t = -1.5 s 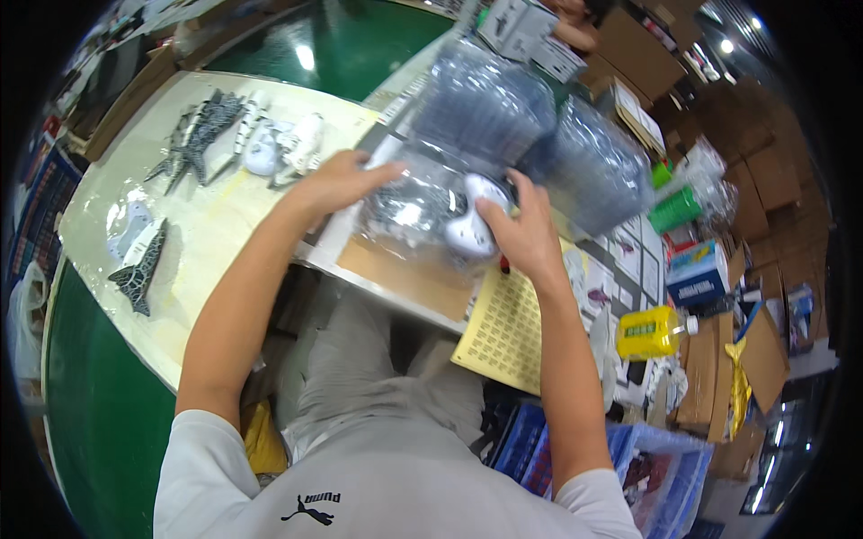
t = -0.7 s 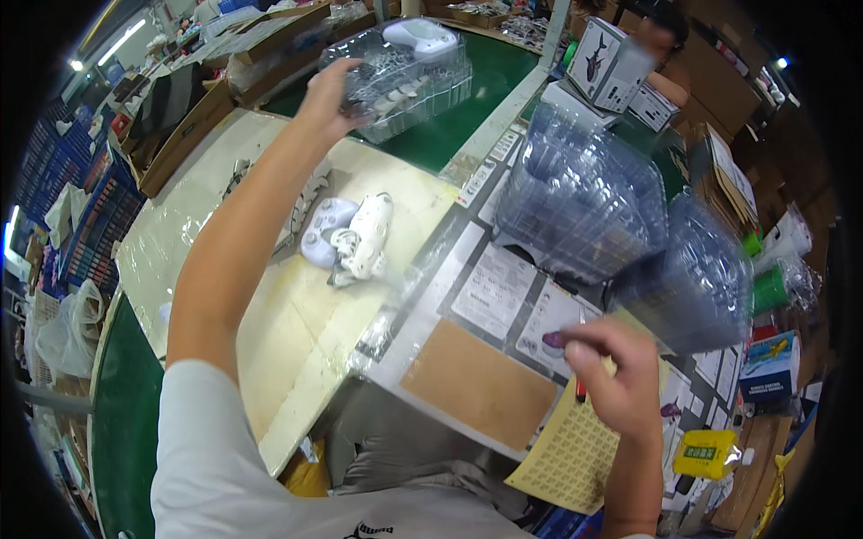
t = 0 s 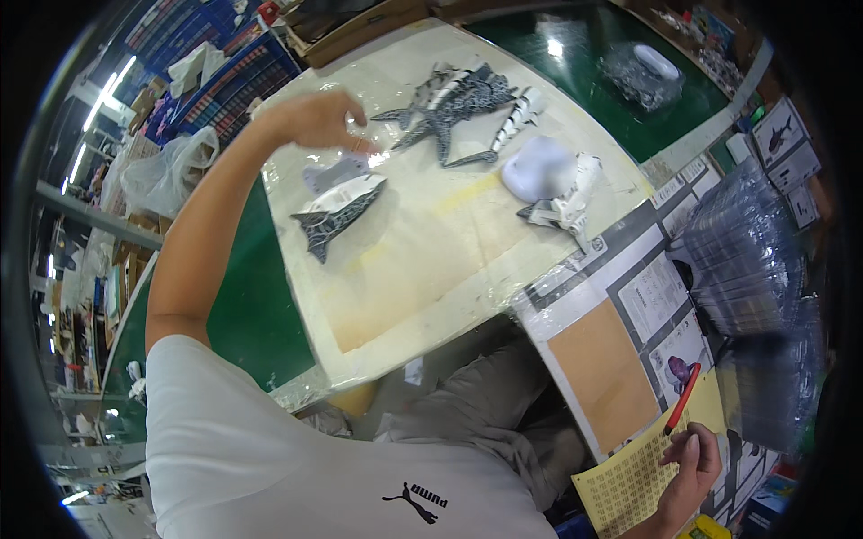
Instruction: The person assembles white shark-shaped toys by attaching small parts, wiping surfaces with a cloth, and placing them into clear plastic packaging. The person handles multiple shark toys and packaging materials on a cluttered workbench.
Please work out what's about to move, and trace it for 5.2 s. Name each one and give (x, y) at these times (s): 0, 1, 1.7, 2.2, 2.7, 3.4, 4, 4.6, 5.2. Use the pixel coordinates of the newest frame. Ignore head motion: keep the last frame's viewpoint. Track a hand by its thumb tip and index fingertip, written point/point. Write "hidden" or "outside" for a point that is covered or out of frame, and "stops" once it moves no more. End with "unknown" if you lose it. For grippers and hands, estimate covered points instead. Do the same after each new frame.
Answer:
white shark toy body: (340, 212) (412, 234) (513, 404) (598, 482) (619, 489) (616, 482) (615, 493) (614, 488) (408, 336)
red utility knife: (682, 399) (682, 399) (680, 361) stops
grey wiping cloth: hidden (713, 447) (719, 472) stops
left hand: (378, 151)/(368, 116) (400, 258)/(419, 202) (503, 439)/(520, 353) (569, 509)/(607, 457) (604, 516)/(622, 473) (608, 499)/(628, 461) (597, 515)/(633, 470) (581, 510)/(622, 469) (395, 359)/(427, 296)
right hand: (694, 435)/(689, 424) (694, 460)/(697, 458) (673, 389)/(672, 390) (687, 430)/(691, 423) (686, 431)/(689, 426) (698, 436)/(690, 434) (648, 483)/(646, 472) (628, 476)/(654, 455) (543, 102)/(551, 91)

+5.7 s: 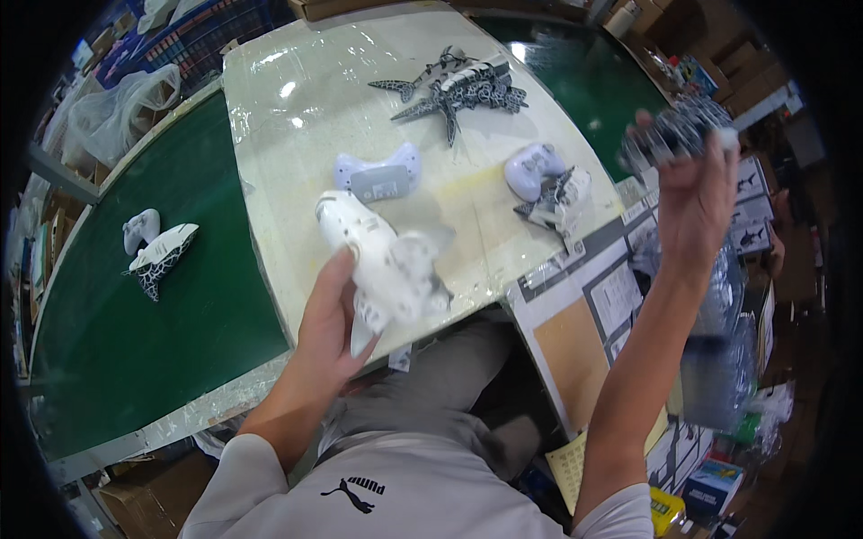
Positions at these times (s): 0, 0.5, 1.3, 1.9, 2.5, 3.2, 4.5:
white shark toy body: (378, 263) (415, 314) (433, 397) (370, 244) (342, 273) stops
segmented shark tail: (678, 135) (514, 372) (541, 376) (469, 149) (450, 233) stops
white shark toy body: (163, 256) (163, 256) (163, 256) (163, 256) (230, 177) (539, 436) (653, 483)
left hand: (336, 248)/(383, 231) (378, 315)/(404, 252) (408, 420)/(435, 345) (379, 304)/(357, 235) (206, 189)/(233, 158) (500, 431)/(512, 372) (586, 466)/(614, 423)
right hand: (697, 142)/(690, 124) (483, 398)/(512, 344) (533, 395)/(553, 345) (637, 345)/(622, 339) (637, 416)/(637, 412) (632, 405)/(629, 402) (638, 437)/(626, 432)

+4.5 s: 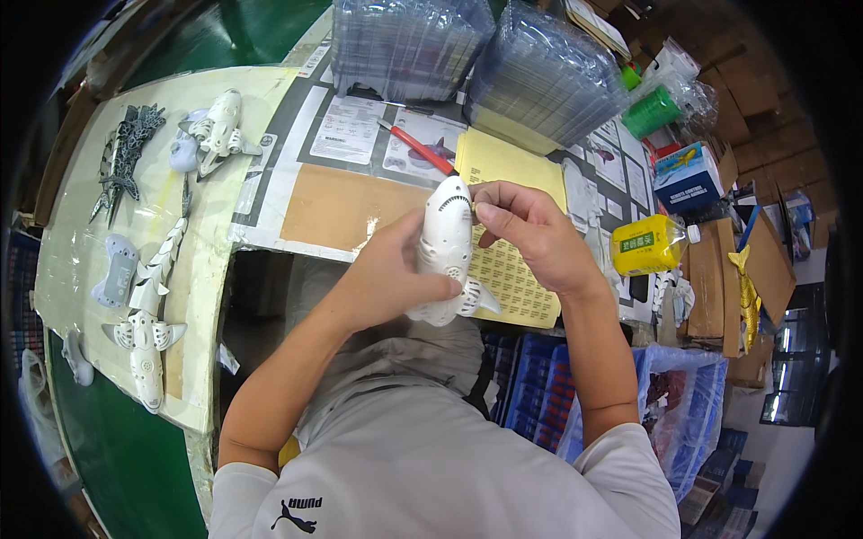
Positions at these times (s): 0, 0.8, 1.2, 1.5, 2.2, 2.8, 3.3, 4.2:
white shark toy body: (446, 252) (315, 301) (68, 408) (88, 381) (33, 335) (212, 274) (249, 267) (297, 139)
segmented shark tail: hidden hidden (113, 155) (145, 139) (90, 83) (379, 274) (395, 255) (410, 122)
white remote controller: (77, 357) (77, 357) (77, 357) (77, 342) (87, 333) (100, 323) stops
left hand: (458, 289)/(454, 221) (395, 322)/(392, 245) (60, 403)/(61, 379) (87, 369)/(83, 358) (20, 320)/(37, 290) (143, 275)/(173, 199) (203, 287)/(194, 200) (298, 193)/(317, 107)
right hand: (480, 209)/(469, 217) (373, 231)/(372, 204) (167, 108)/(178, 104) (156, 107)/(176, 111) (154, 24)/outside (343, 305)/(337, 234) (360, 281)/(363, 231) (407, 22)/(426, 21)

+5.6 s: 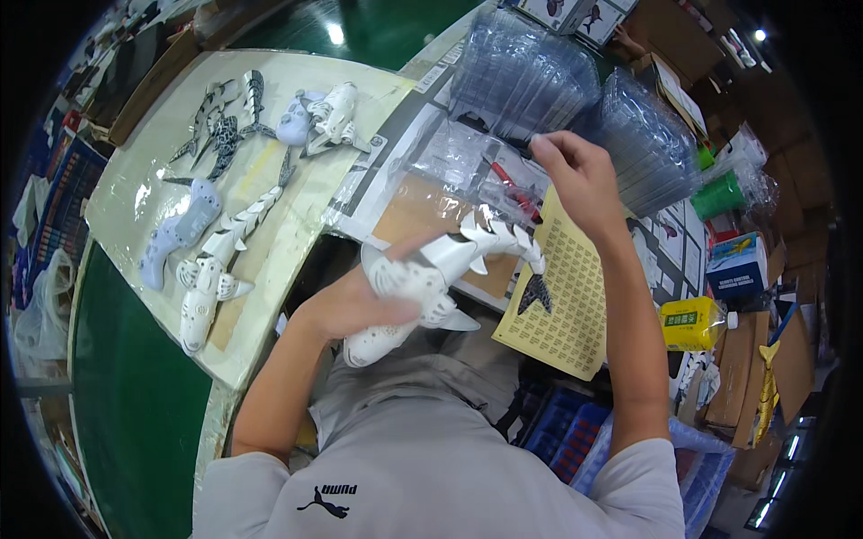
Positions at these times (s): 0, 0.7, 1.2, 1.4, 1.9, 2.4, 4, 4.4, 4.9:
white shark toy body: (402, 296) (452, 299) (431, 183) (445, 179) (471, 178) (478, 178) stops
segmented shark tail: (506, 245) (507, 307) (479, 171) (475, 175) (515, 210) stops
clear plastic tray: (475, 175) (459, 205) (459, 205) (459, 205) (476, 197) stops
clear plastic lid: hidden hidden hidden hidden hidden (646, 119) (644, 121) (659, 130) (534, 199)
left hand: (419, 322)/(434, 240) (414, 246)/(463, 243) (441, 223)/(414, 199) (450, 212)/(432, 180) (417, 201)/(432, 184) (594, 174)/(620, 167) (599, 135)/(614, 119) (616, 151)/(645, 135) (517, 154)/(492, 89)
right hand: (517, 159)/(516, 156) (506, 311)/(482, 272) (491, 187)/(491, 158) (481, 194)/(487, 170) (539, 198)/(553, 182) (634, 132)/(643, 153) (633, 138)/(634, 138) (663, 111)/(663, 119) (552, 109)/(545, 136)

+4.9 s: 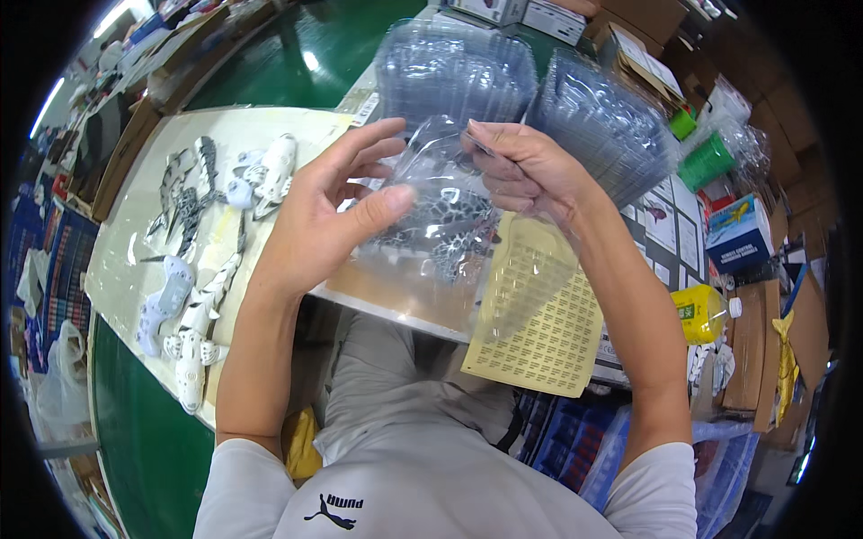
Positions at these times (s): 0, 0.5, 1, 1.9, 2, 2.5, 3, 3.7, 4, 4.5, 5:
clear plastic lid: (479, 222) (430, 195) (449, 194) (426, 203) stops
white remote controller: (174, 287) (174, 287) (174, 287) (346, 324) (356, 311) (394, 326) (467, 330) (598, 284) (611, 285) (616, 294) (576, 256)
grey wiping cloth: hidden hidden hidden (627, 259) (627, 259) (627, 259) (627, 259) (627, 259) (627, 259) (627, 259) (619, 238)
long grey cloth strip: hidden hidden hidden (638, 345) (638, 345) (638, 345) (638, 345) (633, 329) (607, 335) (613, 332) (621, 338)
left hand: (416, 197)/(394, 122) (370, 160)/(360, 161) (215, 238)/(209, 223) (356, 358)/(338, 287) (315, 303)/(359, 278) (352, 292)/(412, 291) (425, 284)/(482, 303) (589, 260)/(599, 271) (603, 270)/(611, 275) (604, 270)/(620, 281) (556, 232)/(577, 239)
right hand: (469, 123)/(468, 155) (468, 137)/(470, 145) (513, 153)/(511, 159) (360, 249)/(348, 263) (402, 242)/(378, 273) (439, 269)/(416, 267) (545, 288)/(518, 287) (645, 325)/(644, 322) (628, 321)/(618, 323) (637, 305)/(630, 311) (617, 255)/(624, 252)

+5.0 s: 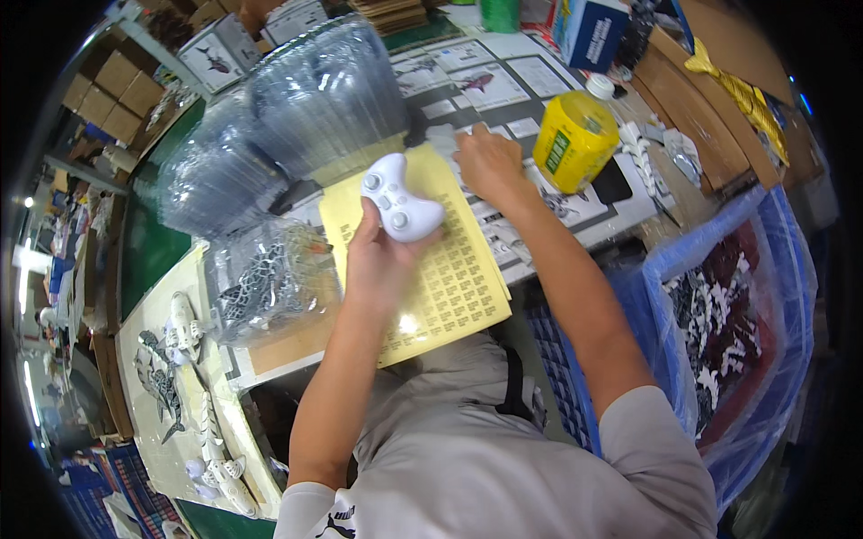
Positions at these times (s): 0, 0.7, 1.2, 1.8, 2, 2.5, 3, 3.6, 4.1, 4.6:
white shark toy body: (259, 279) (259, 279) (259, 279) (259, 279) (259, 279) (260, 278) (273, 284) (132, 246) (147, 231) (147, 231)
clear plastic tray: (272, 286) (272, 286) (272, 286) (272, 286) (272, 286) (269, 282) (283, 288) (137, 245) (147, 233) (147, 233)
clear plastic lid: (267, 272) (267, 272) (267, 272) (267, 272) (267, 272) (256, 268) (267, 269) (126, 237) (143, 225) (143, 225)
white remote controller: (401, 199) (417, 244) (401, 237) (381, 256) (365, 263) (293, 219) (299, 234) (112, 216) (134, 211) (134, 211)
grey wiping cloth: (448, 140) (395, 186) (458, 164) (457, 174) (457, 174) hidden hidden hidden hidden hidden
long grey cloth strip: (512, 227) (532, 224) (532, 224) (532, 224) (532, 224) hidden hidden hidden hidden hidden
left hand: (361, 200)/(395, 183) (363, 220)/(406, 202) (408, 263)/(383, 214) (378, 303)/(302, 248) (355, 310)/(273, 271) (193, 321)/(195, 308) (208, 310)/(214, 279) (109, 263)/(112, 268) (139, 235)/(145, 256) outside
right hand: (459, 155)/(467, 146) (408, 181)/(413, 186) (443, 182)/(450, 164) (426, 209)/(385, 198) (383, 238)/(361, 220) (246, 225)/(256, 194) (244, 257)/(268, 184) (193, 193)/(198, 173) (208, 180)/(213, 167) (223, 114)/(231, 107)

